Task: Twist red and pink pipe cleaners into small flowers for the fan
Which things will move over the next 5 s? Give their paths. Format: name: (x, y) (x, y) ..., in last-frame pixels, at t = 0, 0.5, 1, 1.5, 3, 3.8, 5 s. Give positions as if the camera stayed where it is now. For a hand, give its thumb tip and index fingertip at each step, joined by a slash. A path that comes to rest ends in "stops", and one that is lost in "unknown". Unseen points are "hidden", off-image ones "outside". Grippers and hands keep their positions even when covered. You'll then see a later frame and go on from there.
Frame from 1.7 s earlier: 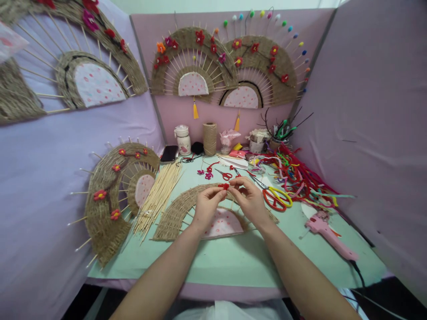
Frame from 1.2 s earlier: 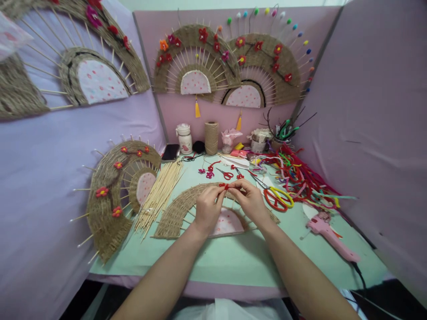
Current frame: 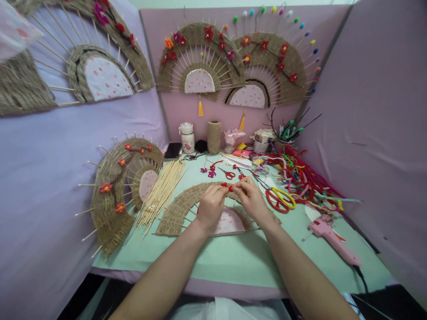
left hand: (229, 192)/(232, 190) (230, 194)/(233, 191) (228, 190)/(231, 189) (230, 190)/(231, 189) (230, 189)/(230, 193) (233, 193)/(233, 198) (230, 192)/(228, 200)
right hand: (234, 187)/(231, 190) (234, 187)/(234, 193) (240, 182)/(237, 184) (236, 187)/(232, 190) (236, 190)/(233, 190) (236, 191)/(237, 197) (236, 189)/(233, 186)

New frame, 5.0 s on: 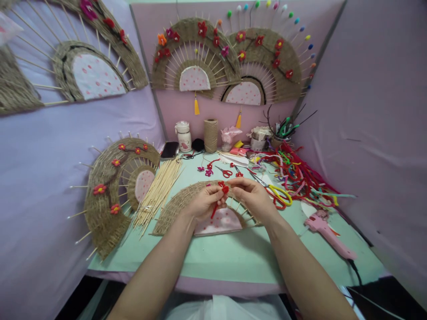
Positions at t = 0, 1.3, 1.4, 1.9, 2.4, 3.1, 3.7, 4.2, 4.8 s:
red pipe cleaner: (222, 189) (223, 185) (222, 184) (225, 185) (224, 184) (221, 193) (224, 196) (216, 185) (184, 162)
left hand: (226, 191)/(224, 198) (224, 186)/(226, 185) (222, 185)/(224, 184) (227, 190)/(229, 189) (225, 188)/(227, 186) (221, 185)/(221, 182) (220, 185)/(220, 179) (198, 180)/(196, 176) (177, 179)/(177, 176)
right hand: (232, 188)/(228, 185) (231, 185)/(226, 181) (232, 184)/(226, 179) (229, 188)/(226, 185) (228, 186)/(224, 182) (221, 189)/(220, 194) (223, 191)/(222, 193) (226, 187)/(223, 191) (225, 175)/(226, 173)

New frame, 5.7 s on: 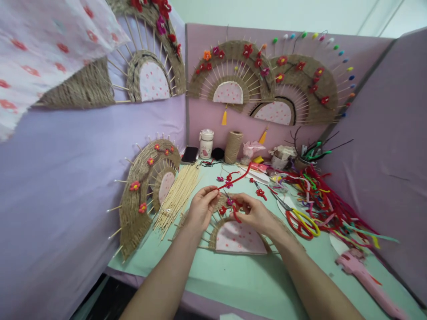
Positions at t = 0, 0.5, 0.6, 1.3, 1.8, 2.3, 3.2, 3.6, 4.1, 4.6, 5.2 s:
red pipe cleaner: (235, 180) (242, 194) (242, 194) (232, 191) (232, 194) (227, 192) (215, 194) (214, 192) (228, 198) stops
small red scissors: (234, 206) (236, 211) (236, 211) (237, 213) (238, 215) (238, 214) (248, 187) stops
left hand: (218, 191)/(215, 189) (227, 197)/(223, 195) (227, 198)/(224, 196) (228, 201)/(227, 200) (229, 205)/(229, 204) (228, 203)/(228, 201) (224, 196)/(220, 192) (216, 189)/(216, 189) (233, 200)/(229, 193) (234, 201)/(231, 194) (237, 201)/(233, 195)
right hand: (233, 213)/(230, 200) (237, 215)/(231, 205) (237, 215)/(231, 206) (237, 217)/(234, 212) (236, 221)/(235, 215) (237, 218)/(238, 217) (242, 189)/(248, 182) (247, 186)/(246, 185) (238, 202)/(234, 202) stops

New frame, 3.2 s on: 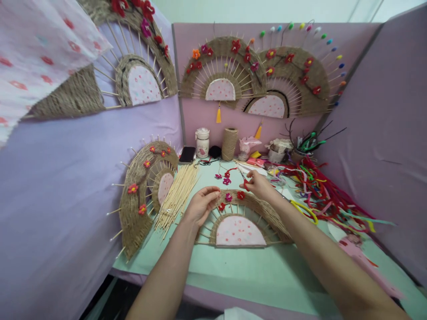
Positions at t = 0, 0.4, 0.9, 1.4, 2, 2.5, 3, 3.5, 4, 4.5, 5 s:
red pipe cleaner: (212, 191) (211, 190) (225, 195) (225, 194) (227, 194) (219, 178) (205, 188) (203, 181) (236, 197) (237, 201) (237, 202)
left hand: (221, 193)/(217, 189) (213, 186)/(213, 187) (229, 196)/(225, 190) (231, 197)/(228, 190) (234, 197)/(230, 191) (218, 180)/(222, 177) (207, 186)/(204, 187) (201, 186)/(200, 188) (239, 195)/(236, 199) (245, 199)/(243, 200) (244, 198)/(242, 198)
right hand: (240, 185)/(245, 178) (245, 182)/(244, 181) (235, 198)/(231, 198) (234, 199)/(232, 202) (234, 198)/(232, 200) (272, 179)/(268, 179) (262, 185)/(259, 186) (256, 188)/(253, 189) (247, 194)/(242, 193) stops

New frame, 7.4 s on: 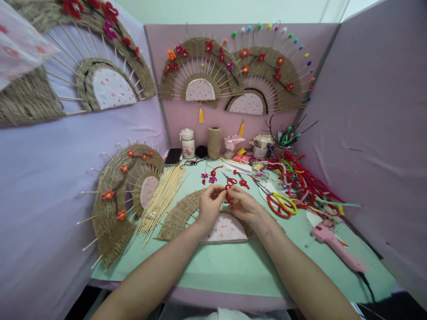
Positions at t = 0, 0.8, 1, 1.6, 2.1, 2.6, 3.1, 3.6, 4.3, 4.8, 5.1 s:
red pipe cleaner: (228, 191) (229, 193) (229, 194) (229, 194) (226, 193) (227, 195) (228, 197) (228, 197) (225, 197) (225, 199) (222, 200)
left hand: (227, 192)/(226, 190) (228, 193)/(228, 191) (229, 194)/(228, 189) (229, 193)/(228, 191) (224, 194)/(227, 192) (225, 195)/(230, 190) (226, 198)/(230, 187) (229, 193)/(229, 191) (226, 192)/(227, 192) (227, 195)/(229, 197) (225, 198)/(225, 199)

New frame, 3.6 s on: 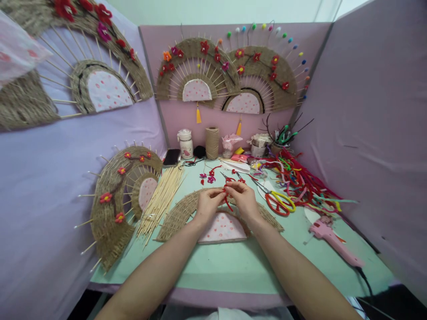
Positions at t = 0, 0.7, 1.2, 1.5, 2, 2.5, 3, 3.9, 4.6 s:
red pipe cleaner: (226, 196) (224, 196) (223, 199) (221, 200) (222, 195) (225, 198) (226, 198) (223, 193) (220, 191)
left hand: (228, 192)/(227, 190) (224, 192)/(226, 191) (225, 194)/(227, 196) (224, 198)/(223, 199) (221, 190)/(222, 191) (226, 194)/(226, 196) (226, 195)/(226, 195) (223, 190)/(221, 188) (219, 192)/(218, 196)
right hand: (226, 187)/(227, 185) (225, 190)/(227, 188) (226, 194)/(225, 195) (226, 196)/(225, 197) (225, 191)/(225, 190) (226, 193)/(227, 194) (228, 194)/(228, 195) (223, 195)/(225, 200) (224, 196)/(224, 200)

